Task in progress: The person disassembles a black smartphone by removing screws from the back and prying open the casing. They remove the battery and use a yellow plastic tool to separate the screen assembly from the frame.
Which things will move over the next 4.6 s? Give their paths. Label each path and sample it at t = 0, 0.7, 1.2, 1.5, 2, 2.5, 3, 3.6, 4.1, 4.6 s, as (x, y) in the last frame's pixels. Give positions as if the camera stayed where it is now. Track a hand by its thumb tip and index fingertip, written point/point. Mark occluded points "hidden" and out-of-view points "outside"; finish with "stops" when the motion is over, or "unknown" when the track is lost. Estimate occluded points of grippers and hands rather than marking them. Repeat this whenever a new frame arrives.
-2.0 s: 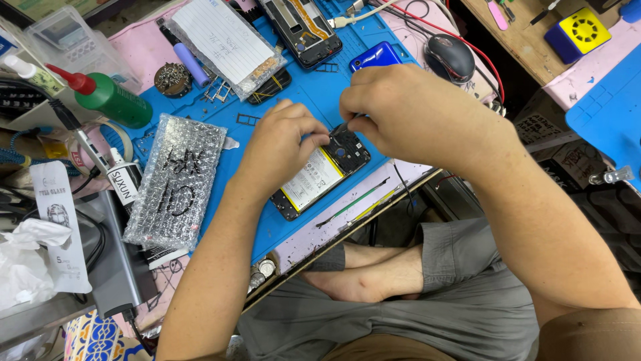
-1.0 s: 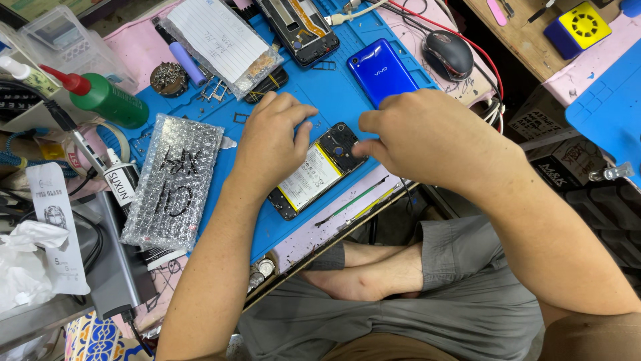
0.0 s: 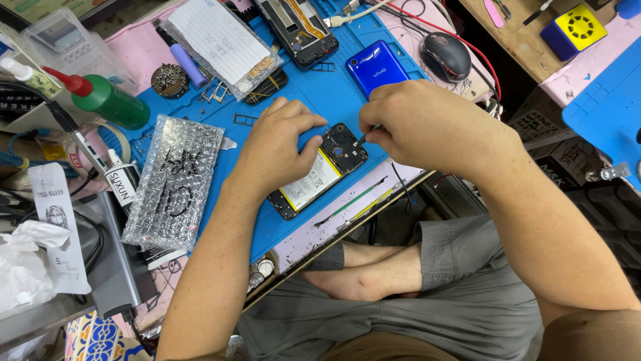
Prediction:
small screwdriver with red cap: (363, 140) (357, 137) (360, 131) (362, 127) (361, 111) (363, 101) stops
black motherboard cover: (344, 147) (344, 147) (344, 147) (344, 147) (344, 147) (342, 145) (345, 139) (344, 136) (344, 133) (350, 130)
white battery with yellow edges: (309, 180) (309, 180) (309, 180) (309, 180) (309, 180) (317, 169) (313, 184) (314, 188) (314, 186) (319, 180)
left hand: (318, 143)/(323, 127) (318, 144)/(321, 129) (318, 144)/(322, 127) (319, 142)/(323, 126) (321, 147)/(326, 126) (335, 189)/(314, 136) (325, 163)/(321, 140) (327, 167)/(334, 133) (332, 166)/(336, 120) (332, 161)/(338, 113)
right hand: (374, 136)/(370, 137) (369, 143)/(333, 129) (362, 141)/(348, 129) (364, 136)/(357, 132) (371, 113)/(372, 104) (369, 120)/(369, 113) (347, 158)/(357, 112) (338, 154)/(346, 113) (364, 137)/(354, 109) (355, 160)/(360, 111)

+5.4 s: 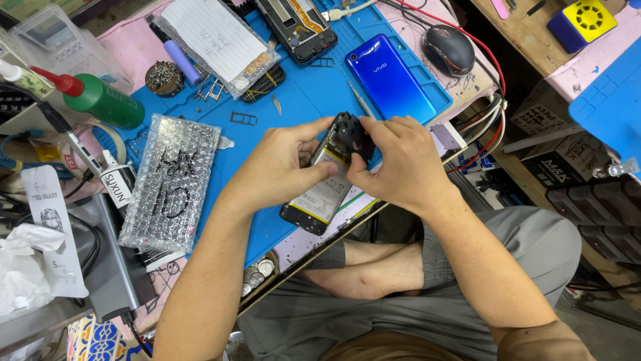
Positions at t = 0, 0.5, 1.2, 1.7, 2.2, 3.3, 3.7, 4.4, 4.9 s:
black smartphone body: (325, 175) (322, 174) (282, 159) (274, 150) (297, 142) (306, 147) (312, 148) (328, 143) (330, 148)
small screwdriver with red cap: (363, 104) (363, 104) (363, 104) (363, 104) (374, 95) (361, 95) (365, 99) (360, 91) (360, 91)
black motherboard cover: (353, 136) (372, 110) (333, 84) (308, 94) stops
white battery with yellow edges: (322, 190) (318, 185) (279, 170) (272, 162) (292, 157) (304, 162) (309, 165) (326, 162) (326, 167)
left hand: (334, 170)/(339, 119) (327, 167)/(332, 117) (289, 146)/(284, 99) (278, 137)/(264, 90) (293, 140)/(287, 81) (300, 142)/(290, 92) (305, 143)/(292, 111) (321, 147)/(307, 123) (325, 153)/(314, 129)
right hand: (357, 158)/(362, 119) (391, 110)/(384, 120) (345, 94)/(342, 86) (338, 102)/(344, 81) (380, 119)/(381, 92) (365, 109)/(372, 106) (366, 110)/(372, 100) (350, 140)/(356, 121) (347, 141)/(352, 129)

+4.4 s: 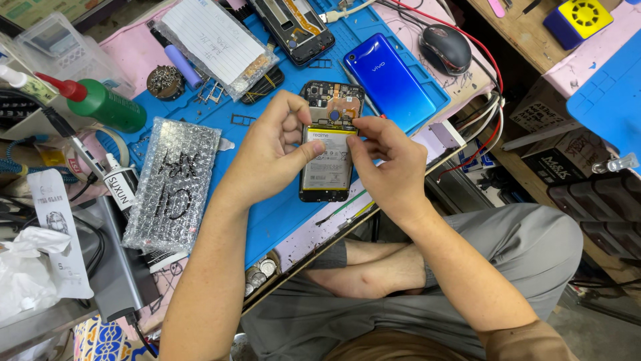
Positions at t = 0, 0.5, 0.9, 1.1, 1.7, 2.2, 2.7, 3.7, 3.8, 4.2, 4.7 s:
black smartphone body: (330, 142) (331, 148) (330, 151) (329, 151) (332, 154) (333, 154) (333, 156) (337, 166) (337, 166) (335, 170) (339, 175)
white battery with yellow edges: (327, 161) (328, 166) (327, 169) (327, 169) (330, 171) (331, 172) (333, 175) (334, 177) (334, 178) (332, 181) (337, 185)
left hand: (322, 146)/(309, 123) (326, 152)/(315, 128) (326, 156)/(315, 132) (326, 155)/(315, 131) (329, 158)/(324, 128) (330, 156)/(323, 119) (334, 160)/(325, 119) (331, 158)/(326, 113) (331, 158)/(326, 114) (329, 159)/(328, 121) (336, 166)/(336, 130)
right hand: (351, 139)/(357, 120) (348, 140)/(353, 128) (347, 144)/(354, 135) (346, 144)/(353, 131) (343, 144)/(349, 128) (343, 150)/(337, 133) (340, 152)/(335, 132) (429, 121)/(441, 85) (451, 110)/(463, 77) outside outside

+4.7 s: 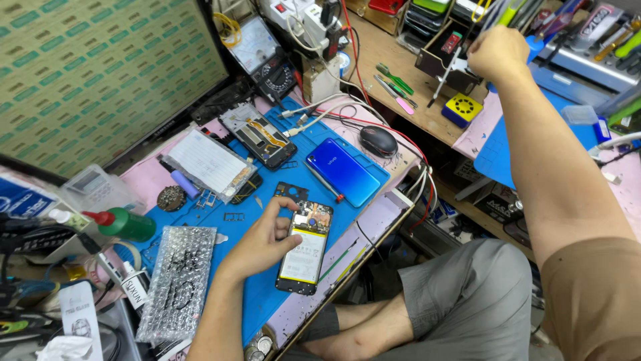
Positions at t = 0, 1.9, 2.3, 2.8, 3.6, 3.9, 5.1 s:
black smartphone body: (304, 248) (307, 250) (308, 249) (280, 226) (252, 217) (225, 204) (165, 188)
white battery with yellow edges: (303, 257) (306, 259) (306, 257) (278, 236) (251, 227) (229, 216) (175, 202)
left hand: (300, 240)/(297, 211) (303, 242)/(305, 208) (304, 242)/(302, 215) (273, 217)/(260, 186) (241, 206)/(222, 180) (211, 200)/(192, 176) (141, 194)/(113, 171)
right hand: (476, 59)/(472, 54) (355, 22)/(351, 9) (404, 110)/(399, 95) (404, 187)/(401, 181) (488, 193)/(489, 186) (496, 210)/(495, 206) (225, 235)/(224, 229)

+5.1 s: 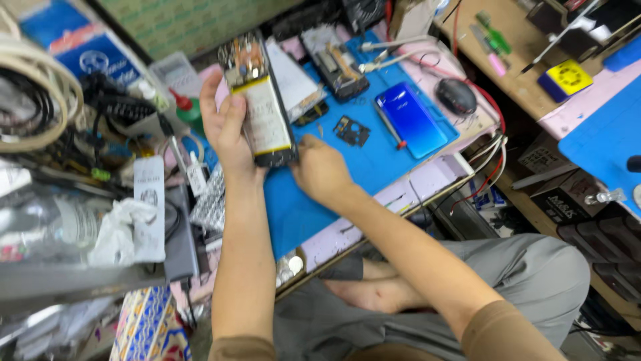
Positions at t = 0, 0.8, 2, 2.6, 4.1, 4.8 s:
black smartphone body: (257, 100) (269, 111) (340, 127) (343, 136) (346, 143) (314, 128)
white battery with yellow edges: (263, 116) (276, 125) (352, 126) (358, 133) (355, 146) (381, 156)
yellow pry tool: hidden hidden (393, 171) (379, 173) (388, 167) (410, 178)
left hand: (238, 99)/(216, 73) (249, 106)/(229, 77) (324, 113)/(330, 98) (330, 127)/(346, 108) (319, 117)/(366, 137) (291, 104)/(327, 100)
right hand: (293, 164)/(294, 159) (288, 158)/(290, 146) (374, 180)/(371, 162) (366, 176)/(369, 158) (359, 178)/(374, 171) (384, 182)/(387, 179)

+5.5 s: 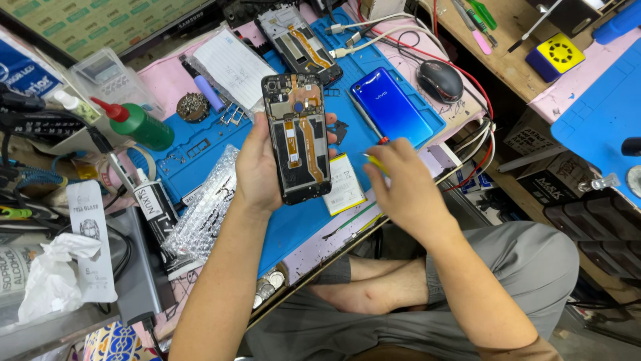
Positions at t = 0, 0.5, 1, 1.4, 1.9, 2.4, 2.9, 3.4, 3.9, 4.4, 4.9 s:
black smartphone body: (297, 138) (324, 157) (341, 168) (308, 143) (318, 151) (329, 159) (332, 162) (331, 159) (333, 154) (319, 148) (333, 147)
yellow pry tool: (377, 161) (366, 172) (366, 172) (366, 172) (366, 172) (366, 172) (366, 172) (366, 172) (366, 172) (366, 172) hidden
left hand: (257, 112)/(312, 102) (299, 131)/(312, 91) (320, 144)/(330, 98) (275, 122)/(272, 76) (292, 149)/(287, 81) (337, 195)/(298, 88) (343, 198)/(308, 90) (343, 191)/(306, 91) (343, 179)/(303, 87) (330, 167)/(282, 79) (304, 138)/(270, 85)
right hand: (366, 172)/(368, 157) (352, 164)/(348, 148) (352, 155)/(355, 150) (343, 196)/(367, 160) (325, 225)/(332, 178) (342, 232)/(343, 188) (341, 237)/(343, 191) (342, 228)/(339, 187) (347, 223)/(346, 180) (352, 219)/(352, 174) (388, 189)/(368, 166)

